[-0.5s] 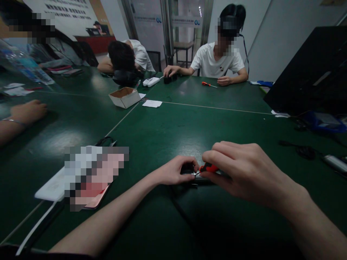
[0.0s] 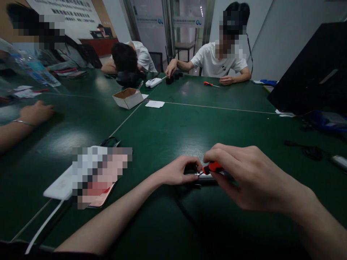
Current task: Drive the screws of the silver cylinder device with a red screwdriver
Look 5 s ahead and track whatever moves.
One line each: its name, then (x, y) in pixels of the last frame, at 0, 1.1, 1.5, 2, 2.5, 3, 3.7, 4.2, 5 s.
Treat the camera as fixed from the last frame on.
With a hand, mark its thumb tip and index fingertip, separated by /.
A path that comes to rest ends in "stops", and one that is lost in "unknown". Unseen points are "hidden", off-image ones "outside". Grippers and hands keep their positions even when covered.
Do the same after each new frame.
right hand: (216, 173)/(206, 167) (209, 174)/(213, 170) (215, 172)/(209, 169) (218, 175)/(210, 168) (208, 176)/(214, 173) (215, 173)/(208, 169) (218, 174)/(209, 168) (218, 175)/(207, 166) (212, 168)/(209, 163)

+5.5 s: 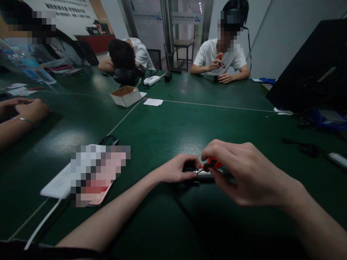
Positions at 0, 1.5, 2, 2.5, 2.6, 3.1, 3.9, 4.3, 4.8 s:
right hand: (214, 171)/(204, 165) (212, 166)/(206, 159) (214, 174)/(204, 167) (208, 175)/(208, 164) (215, 175)/(207, 166) (206, 173)/(211, 166) (215, 172)/(208, 163) (208, 168)/(212, 161) (213, 167)/(207, 161)

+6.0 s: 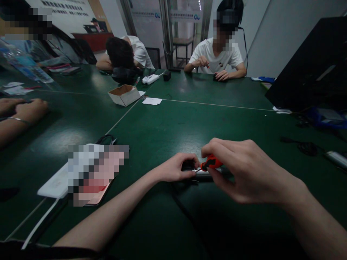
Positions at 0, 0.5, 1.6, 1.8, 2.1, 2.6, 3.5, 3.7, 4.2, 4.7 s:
red and black screwdriver: (208, 164) (209, 163) (208, 159) (208, 164) (207, 163) (207, 163) (204, 164) (205, 159) (201, 157) (205, 147)
left hand: (197, 175)/(198, 169) (197, 176)/(198, 170) (197, 175)/(199, 170) (197, 176)/(198, 170) (198, 176)/(199, 169) (198, 176)/(199, 169) (198, 174)/(197, 171) (198, 176)/(198, 170) (196, 191)/(203, 164) (199, 181)/(201, 172)
right hand: (213, 170)/(206, 161) (208, 168)/(207, 161) (209, 164)/(205, 158) (203, 169)/(209, 161) (211, 168)/(204, 163) (205, 169)/(203, 161) (197, 166)/(196, 159) (199, 165)/(195, 154) (206, 163)/(192, 150) (204, 150)/(197, 136)

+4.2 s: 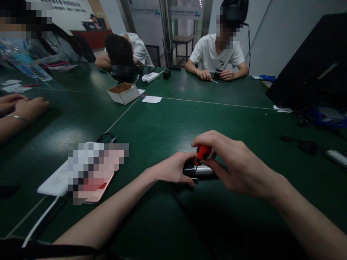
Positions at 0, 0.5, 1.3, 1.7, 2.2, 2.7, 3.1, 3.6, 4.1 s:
red and black screwdriver: (201, 155) (205, 145) (208, 139) (214, 138) (216, 138) (208, 136) (214, 138) (212, 137) (209, 137)
silver and black corded cylinder device: (203, 170) (206, 169) (210, 167) stops
left hand: (196, 189)/(203, 162) (199, 179)/(201, 170) (204, 175)/(206, 164) stops
right hand: (206, 161)/(193, 148) (204, 148)/(198, 134) (212, 136)/(206, 124) (209, 134)/(218, 120) (209, 134)/(218, 121) (213, 132)/(207, 119) (207, 134)/(219, 120) (209, 135)/(212, 122) (210, 133)/(208, 121)

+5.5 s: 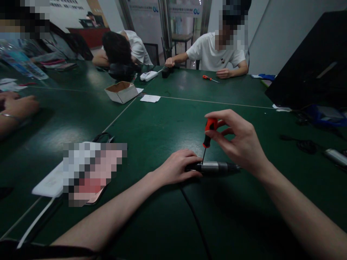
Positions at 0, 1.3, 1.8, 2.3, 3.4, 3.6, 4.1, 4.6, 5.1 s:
right hand: (208, 133)/(206, 120) (208, 131)/(212, 117) (206, 132)/(217, 117) (208, 132)/(210, 118) (207, 132)/(220, 119) (208, 131)/(213, 120) (206, 132)/(218, 118) (210, 130)/(208, 116) (211, 130)/(208, 116)

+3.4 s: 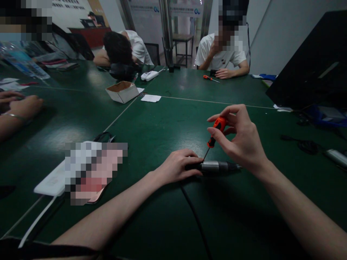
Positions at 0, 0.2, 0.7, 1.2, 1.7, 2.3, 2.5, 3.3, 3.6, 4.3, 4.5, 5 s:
red and black screwdriver: (214, 136) (212, 135) (214, 136) (209, 134) (210, 133) (212, 134) (207, 132) (210, 132) (214, 135) stops
right hand: (209, 131)/(221, 119) (209, 131)/(215, 120) (208, 131)/(220, 117) (212, 130)/(210, 116) (212, 130)/(209, 116) (210, 131)/(211, 116) (213, 129)/(207, 115) (211, 131)/(211, 115) (208, 131)/(218, 117) (208, 131)/(219, 114) (210, 131)/(215, 115) (210, 130)/(218, 115)

